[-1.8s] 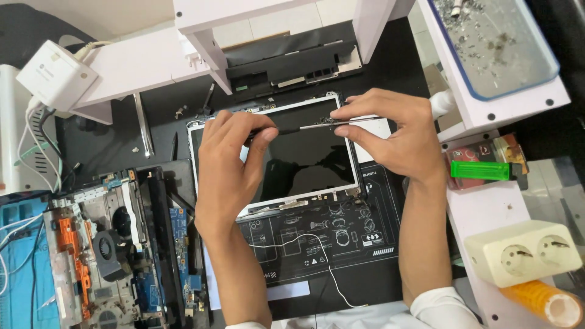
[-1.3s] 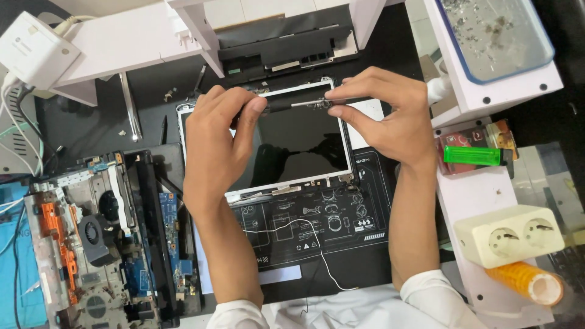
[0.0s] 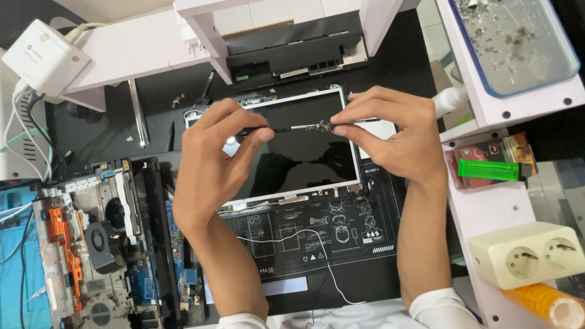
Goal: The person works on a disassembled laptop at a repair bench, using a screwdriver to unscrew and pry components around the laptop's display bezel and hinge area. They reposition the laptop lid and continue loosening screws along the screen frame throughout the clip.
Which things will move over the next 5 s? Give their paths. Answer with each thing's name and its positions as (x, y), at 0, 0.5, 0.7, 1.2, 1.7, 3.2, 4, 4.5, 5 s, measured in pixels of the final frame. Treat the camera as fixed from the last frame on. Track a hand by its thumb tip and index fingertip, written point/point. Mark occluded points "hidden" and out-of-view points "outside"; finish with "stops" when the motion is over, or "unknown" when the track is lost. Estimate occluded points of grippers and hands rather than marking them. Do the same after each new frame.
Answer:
black-handled screwdriver with screws clinging to its shaft: (293, 128) (295, 130) (295, 130) (296, 129) (295, 130) (301, 132) (304, 131) (307, 127) (307, 127)
left hand: (273, 130)/(262, 124) (272, 127)/(264, 129) (275, 127)/(263, 133) (276, 128)/(265, 133) (273, 126)/(260, 141) (282, 131)/(271, 134) (291, 135)/(276, 134) (299, 132)/(281, 135) (296, 131)/(278, 134)
right hand: (338, 129)/(339, 116) (331, 136)/(335, 115) (331, 134)/(335, 117) (330, 131)/(335, 121) (337, 122)/(342, 116) (328, 132)/(325, 118) (330, 131)/(328, 119) (330, 123)/(329, 113) (327, 121)/(330, 113)

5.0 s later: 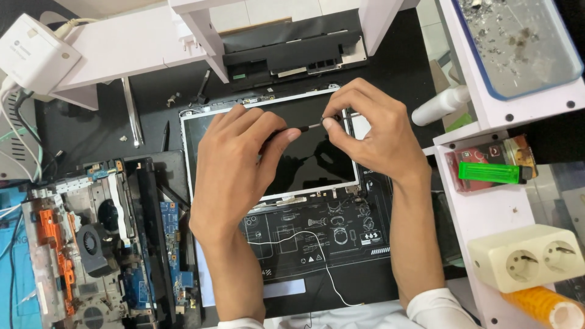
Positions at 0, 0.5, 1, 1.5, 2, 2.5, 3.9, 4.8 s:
black-handled screwdriver with screws clinging to its shaft: (308, 127) (279, 124) (267, 124) (266, 121) (331, 190) hidden hidden hidden
left hand: (298, 132)/(279, 135) (262, 128)/(249, 127) (245, 129)/(230, 128) (247, 129)/(230, 120) (324, 187)/(310, 182) (352, 192)/(346, 188) (364, 204)/(368, 195) (372, 205)/(370, 197)
right hand: (329, 121)/(332, 113) (356, 92)/(358, 99) (359, 90)/(362, 89) (359, 94)/(358, 92) (346, 115)/(344, 100) (345, 125)/(342, 121) (366, 119)/(347, 125) (376, 118)/(347, 125)

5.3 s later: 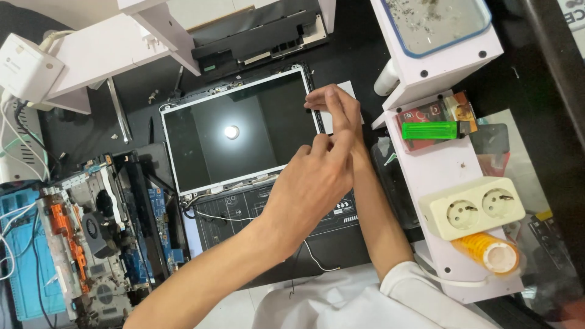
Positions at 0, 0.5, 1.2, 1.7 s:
left hand: (321, 169)/(319, 159) (292, 166)/(292, 161) (175, 176)/(174, 172) (181, 173)/(173, 165)
right hand: (331, 87)/(311, 100) (317, 94)/(314, 95) (315, 115)/(315, 98) (313, 114)/(318, 92)

